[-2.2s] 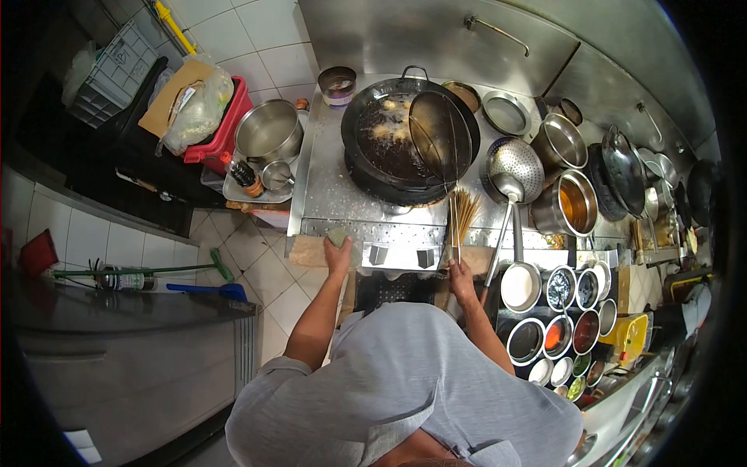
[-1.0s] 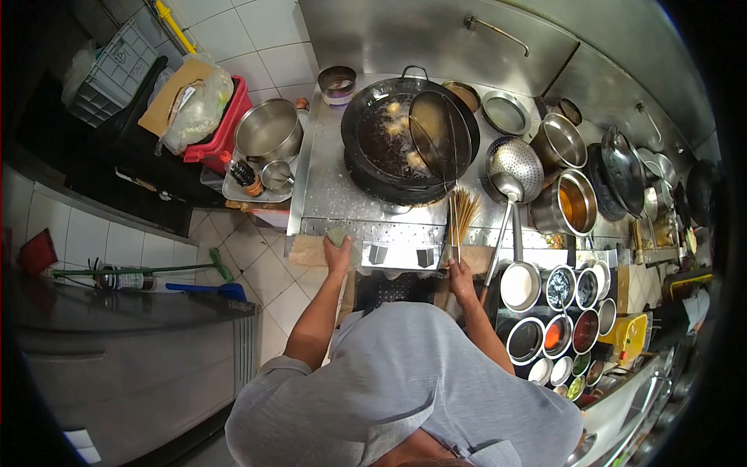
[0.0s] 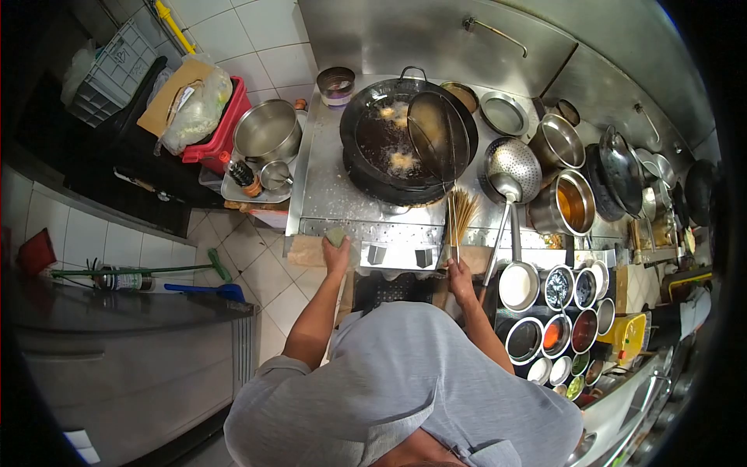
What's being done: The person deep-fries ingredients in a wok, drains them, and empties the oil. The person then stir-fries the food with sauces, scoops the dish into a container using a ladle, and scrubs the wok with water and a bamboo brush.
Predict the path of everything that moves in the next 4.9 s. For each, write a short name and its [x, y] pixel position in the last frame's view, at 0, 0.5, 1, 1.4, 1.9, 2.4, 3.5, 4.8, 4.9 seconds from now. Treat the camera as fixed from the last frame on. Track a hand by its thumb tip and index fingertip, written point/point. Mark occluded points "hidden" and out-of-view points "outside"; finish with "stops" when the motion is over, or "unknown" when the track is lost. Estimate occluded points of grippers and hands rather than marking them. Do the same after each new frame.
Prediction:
wire mesh skimmer: [439, 135] [438, 136] [439, 136] [438, 136] [439, 136] [438, 136] [438, 136] [425, 134] [417, 132]
right hand: [450, 259]/[446, 265] [449, 259]/[445, 266] [450, 259]/[445, 266] [450, 259]/[445, 265] [450, 259]/[445, 266] [450, 259]/[445, 266] [449, 258]/[445, 266] [460, 211]/[462, 191] [453, 207]/[453, 189]

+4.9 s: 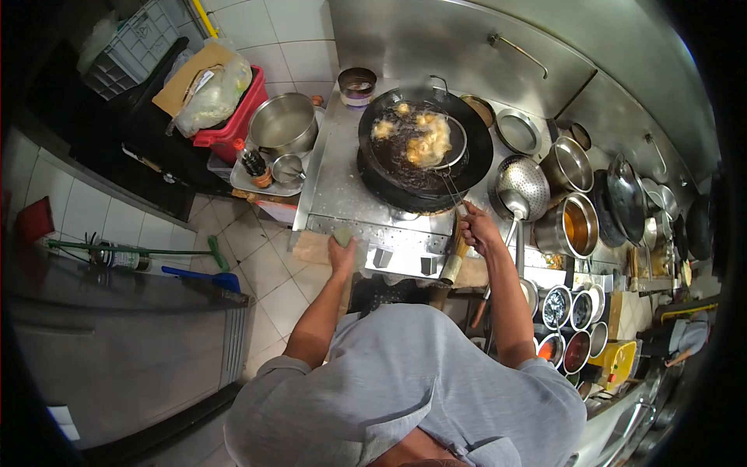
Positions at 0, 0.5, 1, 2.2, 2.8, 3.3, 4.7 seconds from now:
wire mesh skimmer: [435, 141] [410, 139] [417, 140] [554, 179] [573, 166] [580, 168] [580, 168]
green cloth: [342, 236] [340, 235] [343, 235] [344, 233] [377, 211] [407, 200] [414, 202]
long steel ladle: [512, 228] [512, 228] [512, 228] [512, 228] [512, 228] [506, 245] [467, 87]
golden fried food pieces: [426, 138] [400, 133] [407, 133] [526, 191] stops
left hand: [354, 238]/[338, 232] [353, 238]/[338, 233] [355, 238]/[341, 232] [359, 235]/[342, 230] [373, 196]/[381, 201] [398, 180]/[415, 194] [416, 193]/[416, 192]
right hand: [464, 219]/[465, 200] [464, 219]/[459, 199] [469, 233]/[464, 216] [546, 280]/[560, 261] [596, 245]/[587, 234] [471, 315]/[481, 317] [516, 116]/[519, 110]

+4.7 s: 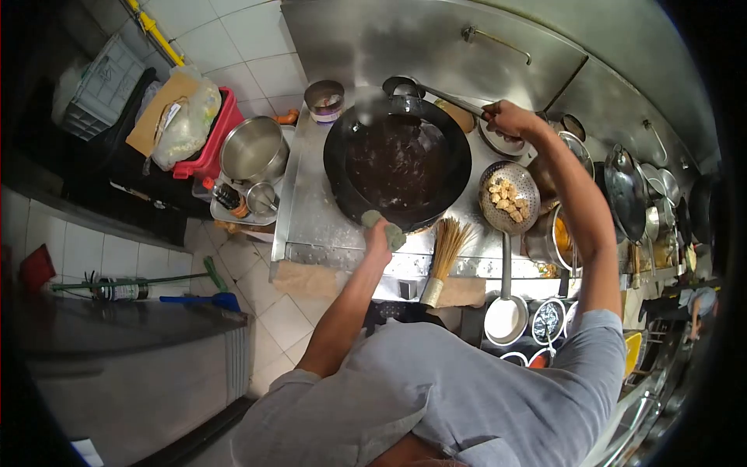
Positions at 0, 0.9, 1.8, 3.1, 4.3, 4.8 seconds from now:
black wok: [397, 162] [467, 169] [527, 128] [532, 109] [557, 93] [554, 101]
green cloth: [385, 230] [455, 245] [529, 179] [539, 156] [565, 144] [551, 156]
long steel ladle: [438, 95] [531, 118] [588, 112] [594, 98] [615, 107] [617, 112]
left hand: [387, 220]/[387, 219] [458, 234]/[456, 237] [535, 169]/[535, 169] [549, 152]/[538, 143] [573, 150]/[558, 135] [558, 159]/[543, 142]
right hand: [491, 130]/[494, 123] [585, 176]/[575, 157] [620, 167]/[624, 168] [622, 161]/[618, 152] [627, 171]/[627, 165] [622, 186]/[626, 171]

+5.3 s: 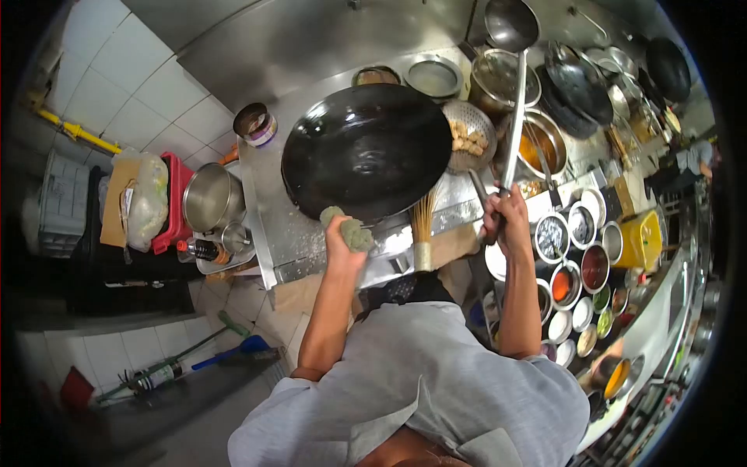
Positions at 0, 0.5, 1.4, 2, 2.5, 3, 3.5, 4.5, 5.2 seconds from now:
black wok: [365, 152] [338, 160] [338, 148] stops
green cloth: [349, 230] [331, 229] [341, 226] [315, 267] [325, 280] stops
long steel ladle: [518, 93] [602, 280] [597, 308] [601, 309] [619, 263] [382, 186] [357, 160] [373, 176] [373, 176]
small steel bowl: hidden [518, 446] [518, 446] [518, 446] hidden hidden hidden [515, 449] [365, 271]
left hand: [347, 213]/[347, 217] [320, 213]/[322, 218] [330, 207]/[333, 213] [321, 263]/[315, 257] [330, 278]/[307, 271] [315, 280]/[304, 275] [302, 304]/[294, 298] [511, 439]/[508, 437] [333, 265]/[327, 269]
right hand: [501, 189]/[500, 181] [555, 333]/[569, 316] [580, 344]/[579, 349] [592, 352]/[589, 359] [599, 354]/[592, 366] [433, 258]/[436, 266] [398, 225]/[389, 193] [495, 466]/[499, 461] [479, 373]/[475, 367]

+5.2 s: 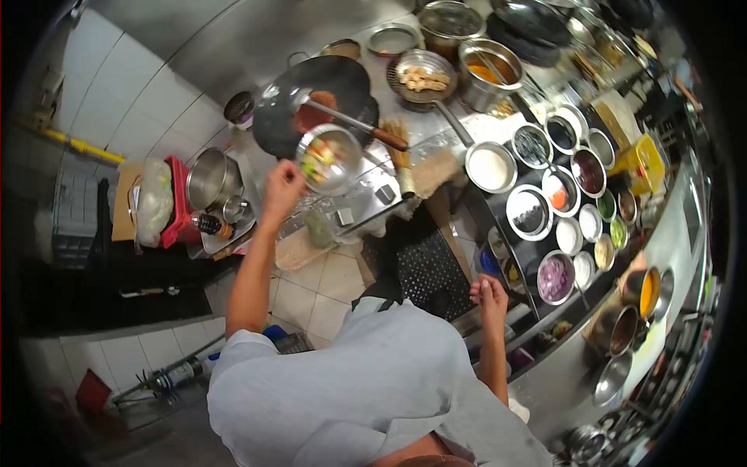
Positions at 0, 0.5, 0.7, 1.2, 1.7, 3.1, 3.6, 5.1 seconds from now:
green cloth: [320, 228] [320, 228] [320, 228] [320, 228] [320, 228] [320, 228] [320, 228] [303, 182]
long steel ladle: [344, 118] [344, 118] [344, 118] [344, 118] [344, 118] [344, 118] [344, 118] [327, 110]
perforated steel strainer: [421, 78] [421, 78] [421, 78] [421, 78] [421, 78] [361, 45] [408, 66] [367, 68]
small steel bowl: [329, 159] [261, 102] [256, 116] [561, 304] [560, 383] hidden hidden hidden
golden fried food pieces: [424, 79] [424, 79] [424, 79] [424, 79] [424, 79] [349, 85] [314, 115] [314, 115]
left hand: [308, 173]/[303, 178] [263, 133]/[264, 128] [260, 135]/[257, 134] [510, 275]/[505, 276] [498, 202]/[489, 196] [387, 91]/[381, 102] [456, 110]/[455, 113] [292, 172]/[303, 172]
right hand: [486, 280]/[480, 277] [435, 215]/[432, 212] [450, 238]/[446, 236] [529, 313]/[522, 304] [542, 381]/[538, 370] [472, 223]/[469, 224] [475, 200]/[471, 199] [355, 154]/[362, 143]

